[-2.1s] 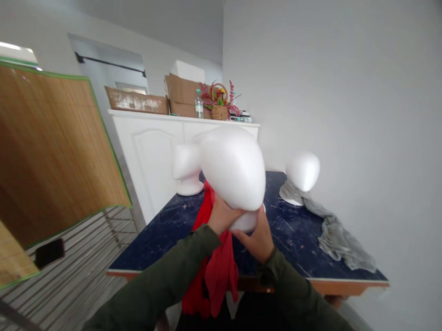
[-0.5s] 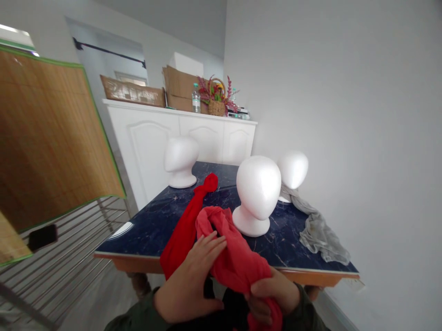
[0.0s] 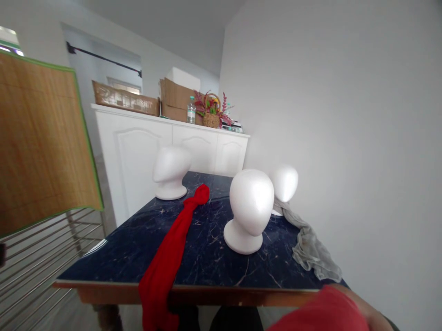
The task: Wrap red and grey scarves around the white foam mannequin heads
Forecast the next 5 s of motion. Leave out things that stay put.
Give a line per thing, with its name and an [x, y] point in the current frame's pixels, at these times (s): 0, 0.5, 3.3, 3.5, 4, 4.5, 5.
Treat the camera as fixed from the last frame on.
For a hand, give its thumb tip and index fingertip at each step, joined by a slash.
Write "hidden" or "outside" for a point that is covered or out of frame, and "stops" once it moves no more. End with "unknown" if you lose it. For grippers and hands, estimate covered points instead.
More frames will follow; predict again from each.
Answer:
white foam mannequin head: [250, 208] [250, 208] [250, 208] [250, 208] [250, 208] [250, 208] [262, 206]
coral pink scarf: [242, 213] [252, 166] [237, 270] [240, 254] [230, 246] [227, 252] [238, 245]

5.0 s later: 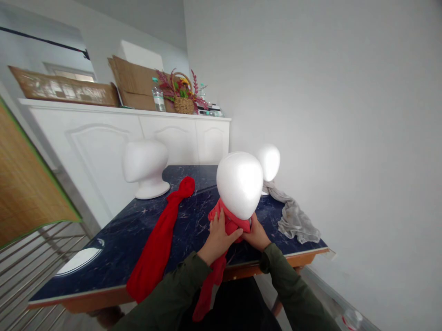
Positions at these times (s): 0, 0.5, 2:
white foam mannequin head: [239, 190] [282, 182] [277, 184]
coral pink scarf: [225, 230] [267, 213] [260, 210]
red scarf: [160, 239] [160, 239] [219, 225]
left hand: [241, 230]/[223, 208] [279, 217]/[272, 197] [155, 196]/[140, 191]
right hand: [238, 231]/[245, 206] [275, 211]/[284, 198] [224, 198]/[224, 206]

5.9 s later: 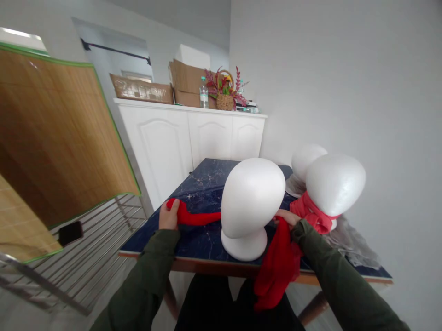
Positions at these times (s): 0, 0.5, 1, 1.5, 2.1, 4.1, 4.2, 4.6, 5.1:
red scarf: [280, 246] [278, 260] [253, 261] [253, 253] [247, 260] [205, 258] [205, 253] [224, 264] [252, 261]
left hand: [178, 198]/[176, 202] [182, 230]/[187, 221] [254, 269]/[251, 260] [253, 264]/[253, 257] [223, 235]/[228, 233] [139, 255]/[155, 232] [144, 255]/[160, 233] [200, 276]/[211, 259] [230, 237]/[218, 213]
right hand: [269, 213]/[274, 218] [277, 241]/[274, 240] [253, 254]/[251, 260] [267, 246]/[271, 261] [270, 256]/[273, 258] [270, 244]/[265, 234] [271, 243]/[265, 233] [266, 241]/[261, 233] [244, 246]/[253, 213]

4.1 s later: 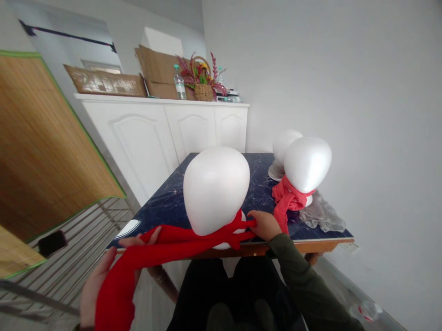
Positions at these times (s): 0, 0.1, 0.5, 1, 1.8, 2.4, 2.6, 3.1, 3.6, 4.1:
white foam mannequin head: [217, 195] [217, 195] [217, 195] [213, 192] [345, 204] [352, 208] [353, 212] [347, 199] [346, 201] [345, 203]
red scarf: [190, 244] [189, 239] [208, 246] [234, 240] [325, 249] [320, 249] [322, 250] [322, 234] [323, 234] [332, 239]
left hand: [122, 249]/[137, 227] [127, 248]/[143, 227] [183, 259]/[195, 244] [214, 223]/[201, 203] [323, 229]/[309, 200] [315, 239]/[306, 208] [329, 252]/[316, 213] [321, 239]/[310, 208] [310, 238]/[302, 207] [232, 219]/[236, 214]
right hand: [253, 225]/[248, 217] [253, 223]/[248, 216] [249, 223]/[244, 216] [226, 229]/[234, 199] [326, 230]/[326, 217] [320, 232]/[329, 219] [328, 236]/[341, 222] [323, 223]/[327, 214] [331, 232]/[349, 222] [239, 219]/[233, 209]

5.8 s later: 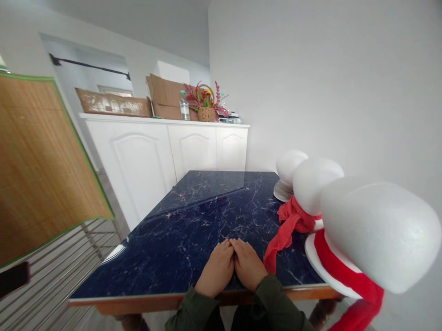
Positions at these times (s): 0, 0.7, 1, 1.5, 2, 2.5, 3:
white foam mannequin head: [371, 240] [371, 240] [372, 233] [292, 220] [225, 207] stops
red scarf: [359, 284] [359, 284] [365, 293] [305, 301] [244, 262] [240, 264] [232, 268]
left hand: [231, 257]/[240, 245] [287, 273]/[295, 259] [360, 285]/[336, 236] [281, 266]/[268, 229] [220, 231]/[222, 221] [247, 259]/[239, 266] [230, 257]/[231, 268]
right hand: [237, 256]/[229, 242] outside/[437, 284] [375, 257]/[367, 251] [309, 257]/[292, 246] [241, 233]/[238, 226] [248, 260]/[249, 256] [236, 243]/[242, 253]

